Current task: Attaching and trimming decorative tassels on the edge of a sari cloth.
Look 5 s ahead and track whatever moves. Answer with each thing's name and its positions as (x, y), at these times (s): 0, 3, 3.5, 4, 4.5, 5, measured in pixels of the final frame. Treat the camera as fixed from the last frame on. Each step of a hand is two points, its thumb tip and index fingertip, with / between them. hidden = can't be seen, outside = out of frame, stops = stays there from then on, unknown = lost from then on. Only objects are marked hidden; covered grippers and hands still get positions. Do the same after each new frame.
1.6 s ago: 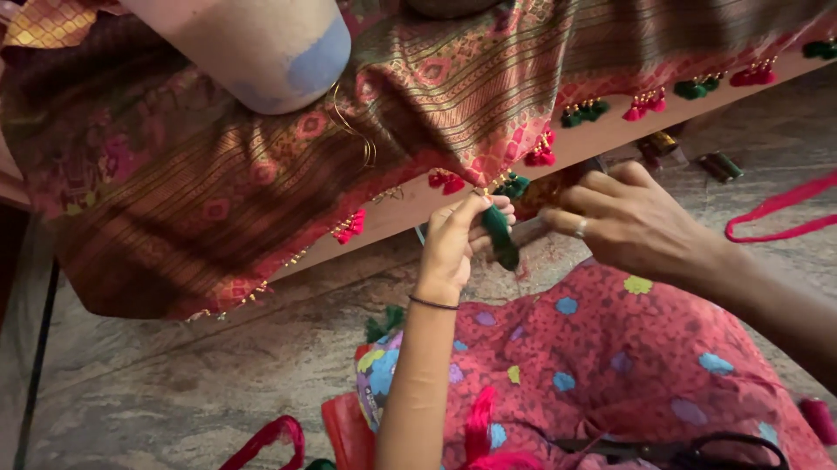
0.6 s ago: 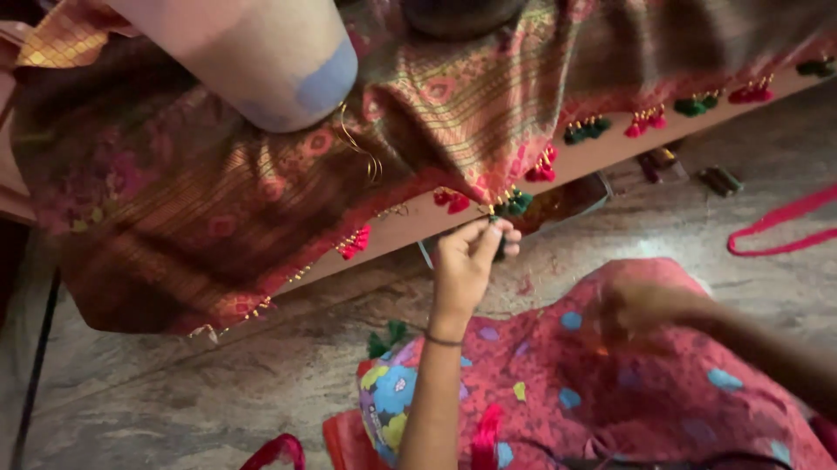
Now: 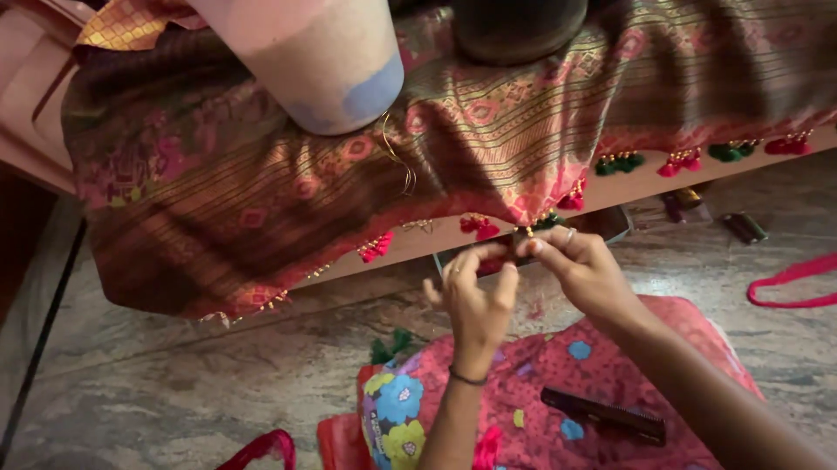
small bunch of green silk thread: (518, 244) (499, 235) (513, 260) (508, 277) (501, 272) (494, 267)
short piece of gold thread: hidden hidden hidden (507, 247) (498, 244) (489, 241)
left hand: (512, 262)/(506, 255) (505, 238)/(510, 238) (512, 237)/(516, 234) (506, 253)/(516, 246) (507, 257)/(510, 260) (492, 256)/(500, 255)
right hand: (534, 248)/(521, 253) outside/(835, 346) (701, 375)/(690, 376) (521, 251)/(515, 244) (472, 239)/(471, 232) (508, 252)/(499, 238)

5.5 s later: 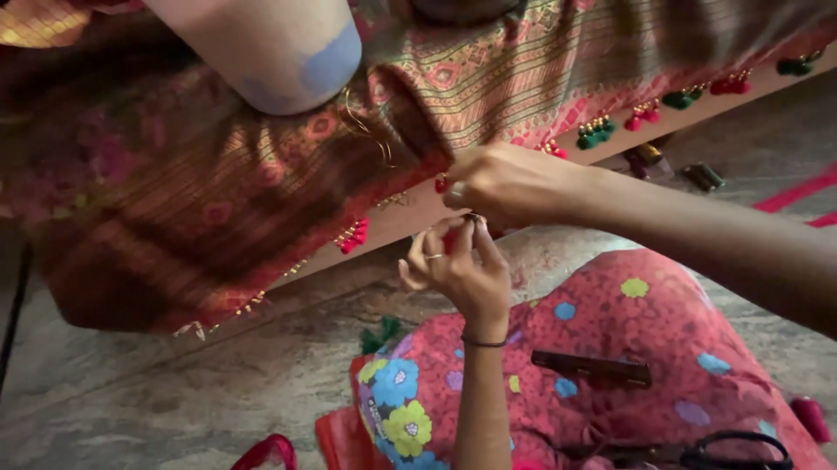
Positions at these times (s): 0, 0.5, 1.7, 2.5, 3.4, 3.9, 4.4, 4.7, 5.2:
small bunch of green silk thread: (481, 238) (481, 236) hidden (498, 248) (491, 230) (484, 233) (477, 236) (485, 238) (499, 242)
short piece of gold thread: (473, 214) (473, 216) hidden (489, 224) hidden hidden (476, 220) (477, 217) (478, 213)
left hand: (483, 222)/(479, 222) (478, 227)/(488, 224) (477, 237)/(467, 235) (490, 232)/(488, 236) (478, 217)/(476, 213) (478, 228)/(471, 223) (467, 220)/(469, 220) (473, 217)/(472, 218) (483, 220)/(481, 213)
right hand: (480, 211)/(470, 205) (489, 229)/(480, 213) (491, 249)/(475, 233) (502, 220)/(493, 220) (500, 226)/(499, 223) (495, 222)/(489, 210) (501, 223)/(503, 220) (505, 234)/(507, 231) (498, 217)/(495, 200)

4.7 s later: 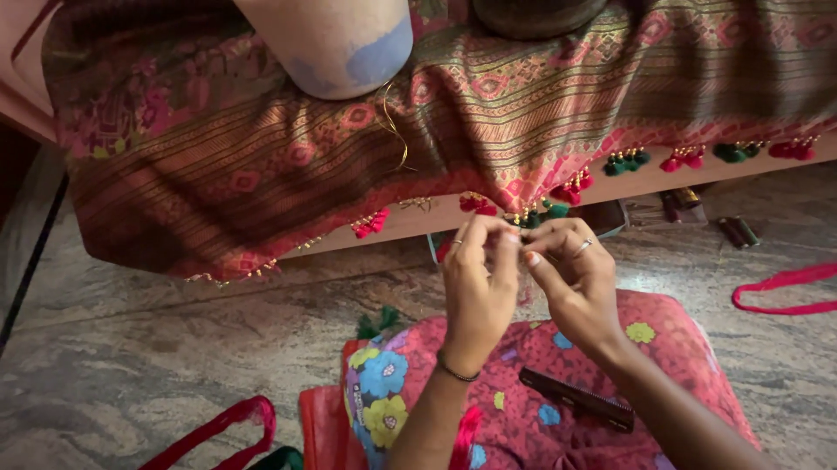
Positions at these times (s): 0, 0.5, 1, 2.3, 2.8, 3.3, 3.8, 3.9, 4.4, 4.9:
large black-handled scissors: hidden hidden hidden hidden hidden outside (639, 384) (623, 368) (611, 354) (613, 368)
small bunch of green silk thread: (513, 254) (527, 261) (519, 242) (526, 258) (524, 248) (522, 239) (507, 234) hidden hidden hidden
short piece of gold thread: (510, 232) (514, 228) (518, 224) (489, 253) (493, 244) (495, 236) (498, 229) (500, 230) (499, 233) (493, 235)
left hand: (507, 231)/(505, 232) (517, 235)/(516, 229) (506, 227)/(505, 223) (514, 216)/(519, 239) (499, 224)/(514, 215) (516, 225)/(508, 229) (481, 237)/(486, 240) (483, 239)/(488, 242) (487, 242)/(491, 247) (476, 241)/(483, 246)
right hand: (532, 255)/(536, 252) (532, 236)/(534, 219) (531, 237)/(538, 227) (539, 213)/(534, 215) (561, 312)/(557, 298) outside (654, 431)/(663, 431) (646, 418)/(657, 423) (638, 400)/(645, 414) (649, 410)/(647, 422)

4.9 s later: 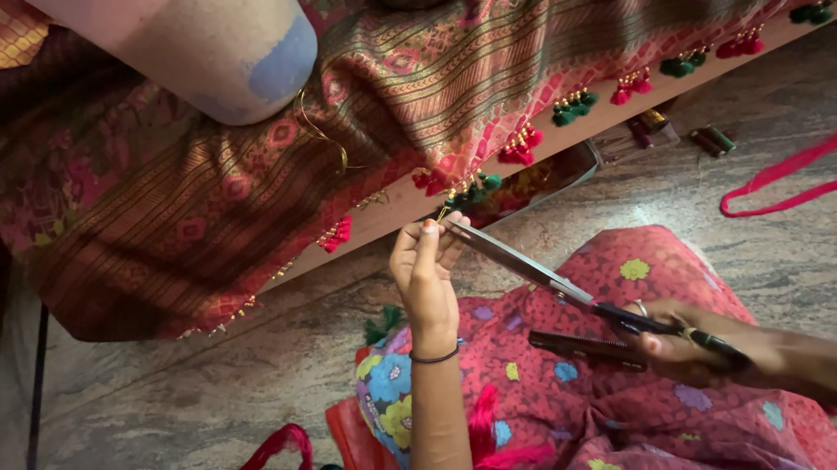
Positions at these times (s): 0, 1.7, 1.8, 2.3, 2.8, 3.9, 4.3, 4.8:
large black-handled scissors: (602, 308) hidden (658, 208) (639, 209) (603, 211) hidden hidden hidden
small bunch of green silk thread: hidden (469, 233) (472, 238) (474, 239) (478, 240) (468, 245) (485, 249) (583, 259)
left hand: (427, 226)/(436, 229) (465, 212)/(478, 208) (466, 214)/(480, 208) (468, 219)/(488, 218) (471, 223)/(490, 225) (448, 224)/(465, 218) (462, 232)/(479, 222) (421, 204)/(417, 201)

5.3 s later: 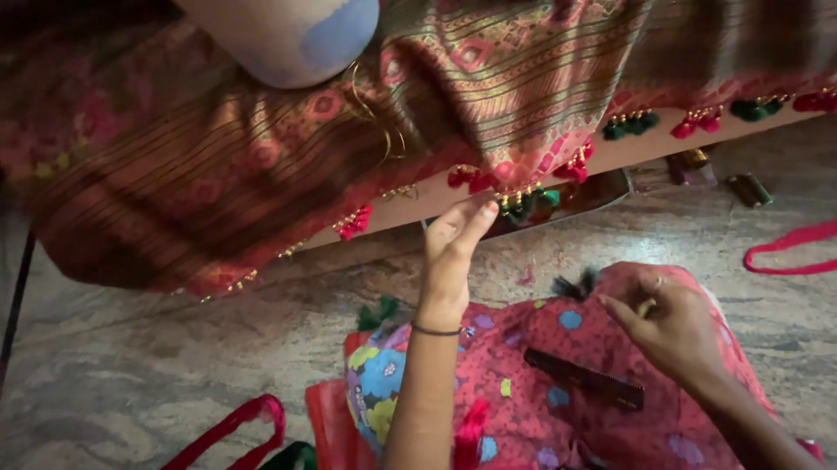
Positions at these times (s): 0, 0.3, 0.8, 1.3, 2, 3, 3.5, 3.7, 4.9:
small bunch of green silk thread: (575, 286) hidden hidden hidden (498, 200) (504, 256) (506, 210) (505, 206) (503, 183)
left hand: (485, 209)/(489, 196) (477, 201)/(480, 193) (472, 203)/(475, 205) (486, 216)/(487, 216) (496, 209)/(496, 208) (495, 210)/(488, 210) (530, 211)/(527, 186) (522, 199)/(526, 188) (501, 200)/(522, 191)
right hand: (605, 301)/(616, 303) (560, 294)/(560, 291) (542, 284)/(532, 272) (506, 214)/(502, 203) (511, 200)/(509, 192) (506, 207)/(503, 183) (528, 211)/(535, 195) (526, 176)/(527, 166) (524, 121)/(513, 113)

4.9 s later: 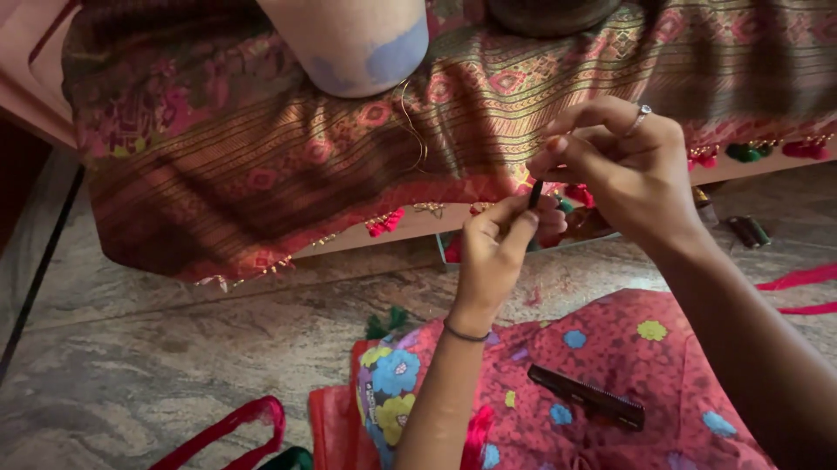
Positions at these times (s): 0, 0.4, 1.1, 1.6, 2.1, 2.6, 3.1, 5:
dark brown comb: (586, 397) (586, 397) (586, 397) (586, 397) (586, 397) (586, 397) (586, 397) (570, 273)
small bunch of green silk thread: (535, 196) (535, 209) (535, 240) (518, 238) (531, 224) (531, 220) (514, 224) (538, 207)
left hand: (530, 212)/(551, 205) (534, 221)/(540, 191) (525, 217)/(514, 214) (511, 237)/(501, 240) (505, 211)/(530, 212) (516, 210)/(529, 206) (509, 221)/(526, 220) (543, 191)/(556, 194)
right hand: (563, 139)/(553, 131) (579, 162)/(572, 150) (540, 319)/(524, 305) (531, 219)/(519, 218) (535, 238)/(518, 245) (562, 269)/(543, 271) (539, 265)/(533, 256) (605, 287)/(599, 284)

